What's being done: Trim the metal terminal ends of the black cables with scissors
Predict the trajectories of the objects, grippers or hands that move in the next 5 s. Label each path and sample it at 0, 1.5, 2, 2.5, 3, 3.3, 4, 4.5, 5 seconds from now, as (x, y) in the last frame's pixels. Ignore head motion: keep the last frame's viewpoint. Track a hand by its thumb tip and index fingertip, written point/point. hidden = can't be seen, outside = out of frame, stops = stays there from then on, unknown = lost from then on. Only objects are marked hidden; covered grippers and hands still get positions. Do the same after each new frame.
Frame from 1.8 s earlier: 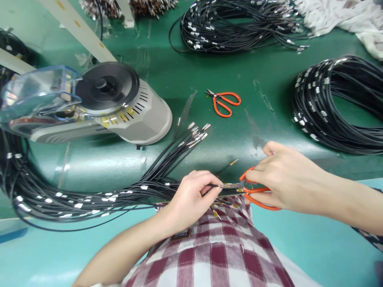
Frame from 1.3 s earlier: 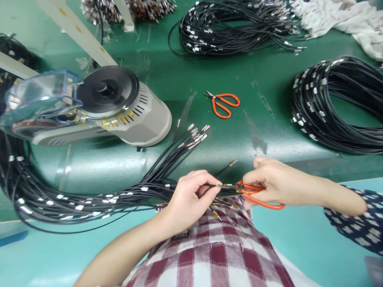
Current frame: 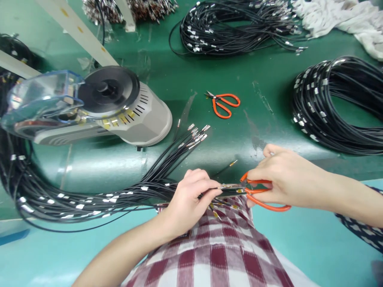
orange-handled scissors: (254, 191) (262, 144) (257, 143) stops
black cable with metal terminal: (215, 187) (179, 163) (179, 176) (178, 175) (171, 169) (166, 169) (170, 171) (179, 171) (187, 173)
small piece of yellow tape: hidden hidden hidden hidden hidden hidden (124, 112) (189, 167) (188, 170)
left hand: (219, 189)/(222, 190) (181, 167)/(188, 166) (184, 179)/(179, 168) (182, 179)/(182, 164) (175, 172)/(173, 158) (171, 171)/(169, 159) (174, 173)/(174, 161) (184, 174)/(184, 159) (192, 177)/(192, 161)
right hand: (250, 185)/(268, 189) (257, 140)/(253, 142) (178, 175)/(183, 177) (180, 168)/(183, 173) (184, 171)/(180, 171) (181, 165)/(171, 164) (113, 110)/(133, 117) (184, 168)/(195, 172) (188, 173)/(196, 178)

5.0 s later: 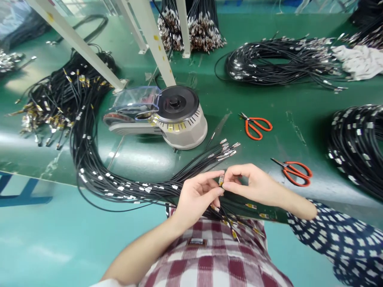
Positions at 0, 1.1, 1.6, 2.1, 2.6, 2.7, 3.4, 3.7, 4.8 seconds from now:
small piece of yellow tape: (221, 181) (221, 181) (219, 177) (218, 180) (214, 179) (215, 179) (216, 179) (214, 178) hidden
left hand: (227, 189)/(225, 174) (224, 186)/(224, 175) (217, 177)/(218, 170) (223, 187)/(213, 184) (219, 182)/(215, 188) (219, 182)/(215, 188) (223, 186)/(214, 190) (218, 183)/(213, 189) (232, 181)/(236, 174)
right hand: (223, 184)/(228, 190) (223, 183)/(228, 190) (227, 175)/(223, 179) (221, 180)/(221, 185) (215, 179)/(219, 184) (216, 178)/(220, 183) (215, 181)/(214, 179) (214, 180)/(215, 181) (250, 166)/(250, 167)

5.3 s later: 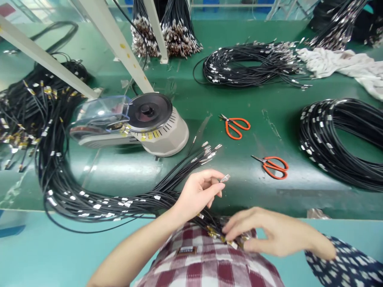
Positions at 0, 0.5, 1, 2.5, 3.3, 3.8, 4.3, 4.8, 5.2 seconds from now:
orange-handled scissors: (272, 166) (272, 168) (262, 193) (255, 205) (256, 206) (256, 203) (258, 208) (259, 202) (259, 211)
black cable with metal terminal: (221, 180) (225, 185) (225, 196) (224, 201) (223, 204) stops
left hand: (226, 185)/(225, 181) (227, 184)/(225, 187) (225, 197)/(228, 198) (225, 201)/(229, 205) (224, 202)/(227, 206) stops
right hand: (243, 233)/(229, 230) (277, 172)/(272, 168) (260, 207)/(260, 191) (254, 202)/(264, 205) (253, 202)/(271, 206) (250, 210)/(274, 208) (254, 209)/(274, 207) (253, 208)/(275, 209) (253, 207)/(270, 209)

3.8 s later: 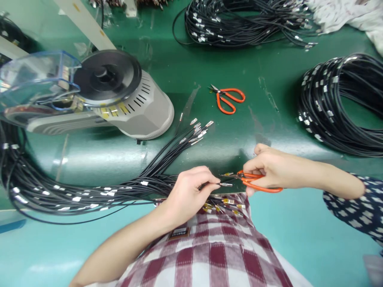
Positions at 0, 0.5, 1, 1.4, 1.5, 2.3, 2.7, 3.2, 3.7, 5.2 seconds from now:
orange-handled scissors: (251, 180) (254, 185) (255, 179) (255, 189) (255, 189) (253, 186) (249, 186) (250, 188) (252, 188) (246, 193)
black cable with metal terminal: (218, 184) (217, 184) (219, 186) (218, 185) (218, 185) (218, 187) (217, 188) (217, 187) (219, 192) (216, 200)
left hand: (217, 182)/(221, 186) (217, 183)/(221, 187) (218, 184)/(221, 187) (218, 184)/(221, 188) (218, 184)/(221, 189) (218, 185)/(222, 189) (217, 186)/(222, 189) (217, 185)/(219, 189) (223, 194)/(225, 192) (221, 205)/(220, 209)
right hand: (244, 187)/(269, 183) (249, 185)/(269, 181) (248, 185)/(270, 183) (248, 183)/(266, 184) (249, 185)/(268, 184) (250, 191)/(269, 182) (248, 185)/(266, 181) (244, 191)/(266, 183) (247, 190)/(265, 185) (245, 185)/(259, 187)

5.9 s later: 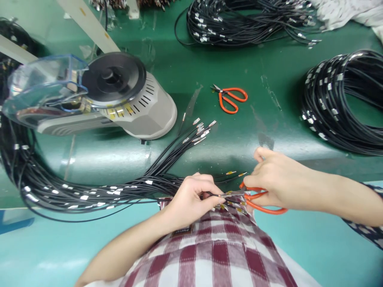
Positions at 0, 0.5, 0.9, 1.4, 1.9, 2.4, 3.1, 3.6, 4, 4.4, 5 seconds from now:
orange-handled scissors: (254, 197) (254, 188) (253, 191) (250, 184) (241, 155) (245, 166) (251, 180) (252, 179) (251, 181) (251, 183) (250, 186)
black cable with metal terminal: (220, 195) (222, 191) (220, 191) (222, 191) (217, 171) (218, 171) (215, 177) (215, 177) (215, 178) (216, 180) (217, 183)
left hand: (225, 197)/(224, 202) (226, 194)/(225, 198) (226, 195)/(225, 199) (227, 193)/(226, 196) (218, 174)/(220, 169) (217, 173)/(221, 173) (218, 179)/(220, 182) (219, 179)/(219, 183) (219, 180)/(221, 183) (219, 181)/(220, 185) (221, 184)/(220, 188)
right hand: (249, 189)/(267, 193) (250, 188)/(269, 188) (249, 186)/(265, 188) (244, 177)/(265, 182) (225, 173)/(235, 165) (231, 180)/(251, 171) (246, 173)/(264, 178) (245, 182)/(263, 180) (250, 174)/(265, 179) (246, 178)/(266, 182) (241, 195)/(267, 180)

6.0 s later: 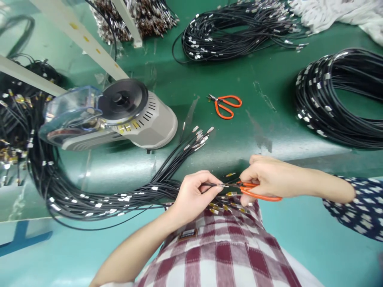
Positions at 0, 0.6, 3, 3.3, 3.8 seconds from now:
orange-handled scissors: (252, 189) (250, 187) (250, 142) (247, 140) (247, 140)
black cable with metal terminal: (217, 185) (216, 185) (182, 157) (183, 163) (168, 165)
left hand: (221, 187)/(221, 190) (221, 188)/(221, 191) (182, 158)/(193, 161) (187, 166)/(192, 165) (180, 175)/(180, 177)
right hand: (239, 198)/(267, 188) (243, 185)/(262, 185) (243, 143)/(238, 142) (177, 159)/(190, 163) (158, 162)/(156, 156)

